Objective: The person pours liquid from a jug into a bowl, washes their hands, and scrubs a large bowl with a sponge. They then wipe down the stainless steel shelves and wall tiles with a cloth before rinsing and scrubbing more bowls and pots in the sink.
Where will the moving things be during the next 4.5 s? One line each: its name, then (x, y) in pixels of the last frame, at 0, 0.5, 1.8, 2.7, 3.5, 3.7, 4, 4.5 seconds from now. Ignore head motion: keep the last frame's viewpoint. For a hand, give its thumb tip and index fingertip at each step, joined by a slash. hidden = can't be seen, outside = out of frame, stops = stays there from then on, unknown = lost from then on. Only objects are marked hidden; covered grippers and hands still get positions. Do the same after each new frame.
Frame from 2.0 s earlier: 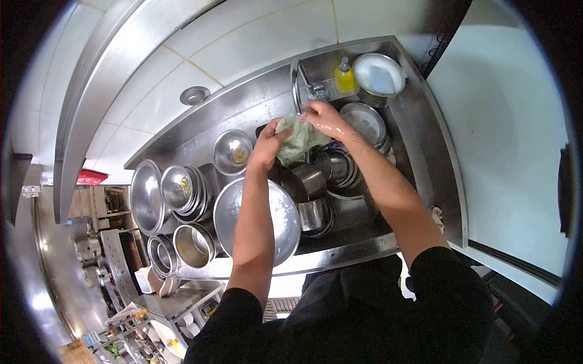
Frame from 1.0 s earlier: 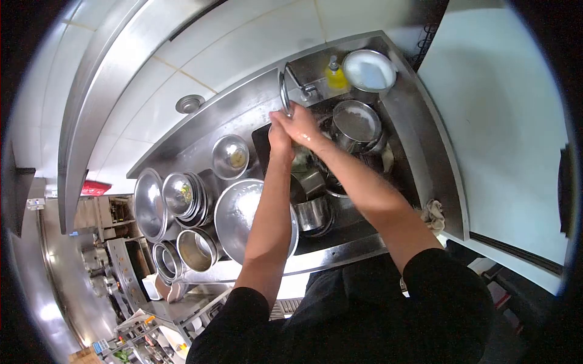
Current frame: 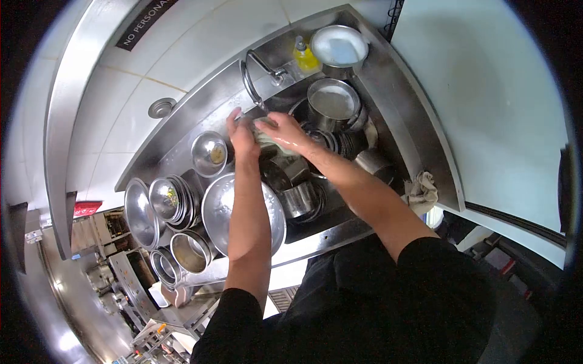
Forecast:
light green cloth: (265, 138) (263, 128) (256, 127) (253, 117) (274, 112) (280, 111) (264, 120) (260, 126)
left hand: (243, 114)/(248, 108) (249, 112)/(258, 113) (245, 115)/(259, 108) (262, 123)/(273, 116) (282, 127)/(276, 117) (256, 122)/(257, 117) (257, 113)/(259, 107) (259, 142)/(253, 121)
right hand: (255, 126)/(265, 125) (266, 107)/(267, 123) (237, 120)/(246, 109) (246, 114)/(252, 113) (256, 113)/(266, 114) (303, 95)/(308, 99) (274, 136)/(278, 109) (267, 125)/(265, 113)

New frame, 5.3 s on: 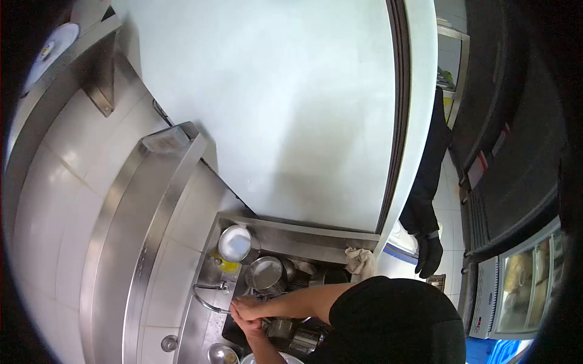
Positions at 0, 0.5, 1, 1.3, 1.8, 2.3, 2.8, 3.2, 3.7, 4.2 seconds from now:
light green cloth: (233, 322) (232, 322) (251, 322) (262, 322) (282, 320) (258, 332) (264, 318) (266, 315) (284, 325) (292, 356)
left hand: (231, 309)/(237, 297) (236, 318)/(238, 315) (259, 316)/(256, 315) (262, 316)/(258, 317) (273, 317)/(268, 315) (252, 313)/(252, 324) (274, 308)/(280, 312) (278, 311)/(284, 312) (300, 321)/(298, 323) (290, 363)/(292, 359)
right hand: (242, 316)/(240, 302) (247, 312)/(225, 312) (251, 316)/(246, 313) (266, 315)/(263, 310) (280, 328)/(282, 325) (249, 335)/(252, 336) (246, 326)/(256, 326) (252, 329)/(261, 328) (229, 284)/(228, 279) (252, 318)/(252, 319)

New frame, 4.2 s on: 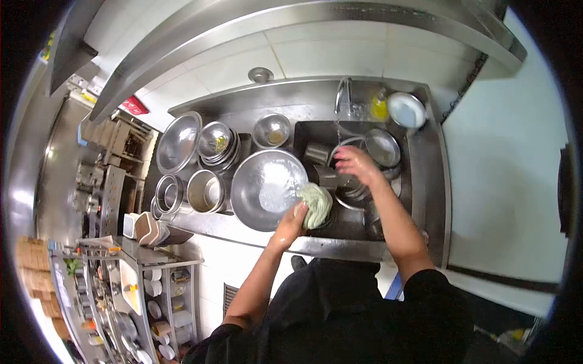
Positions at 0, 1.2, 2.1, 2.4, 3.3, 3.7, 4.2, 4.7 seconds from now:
light green cloth: (315, 205) (221, 229) (463, 44) (296, 6) (440, 10) (228, 8) (129, 69) (99, 111)
left hand: (306, 205)/(309, 204) (190, 214)/(189, 210) (287, 191)/(291, 169) (325, 157)/(328, 148) (192, 250)/(203, 253) (172, 226)/(183, 224) stops
right hand: (343, 149)/(339, 149) (272, 224)/(279, 214) (465, 14)/(467, 15) (250, 20)/(264, 12) (456, 5)/(459, 8) (223, 7)/outside (121, 78)/(131, 73) (91, 120)/(99, 111)

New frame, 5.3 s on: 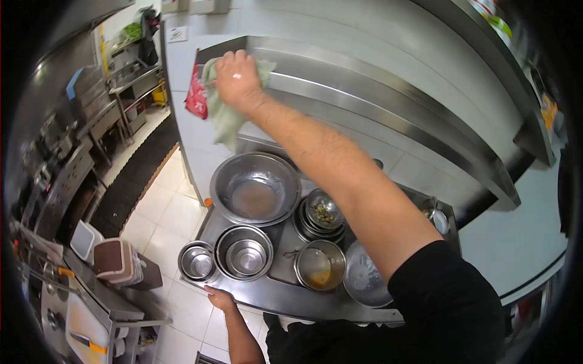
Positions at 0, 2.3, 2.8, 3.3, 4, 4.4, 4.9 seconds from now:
light green cloth: (230, 102) hidden (468, 170) (506, 210) (377, 304) (355, 305) (355, 305)
large steel mixing bowl: (368, 273) (368, 273) (368, 273) (371, 272) (387, 250) (398, 252) (411, 247)

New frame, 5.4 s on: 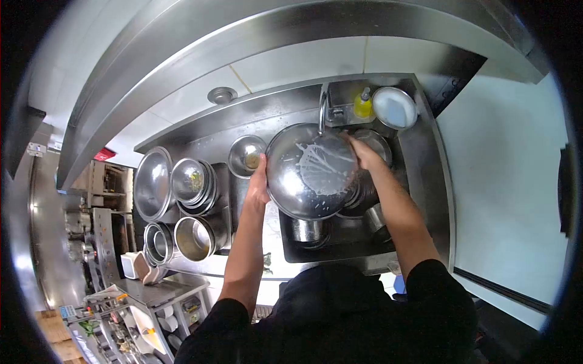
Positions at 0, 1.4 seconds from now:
right hand: (346, 133)/(338, 141) (355, 181)/(352, 171)

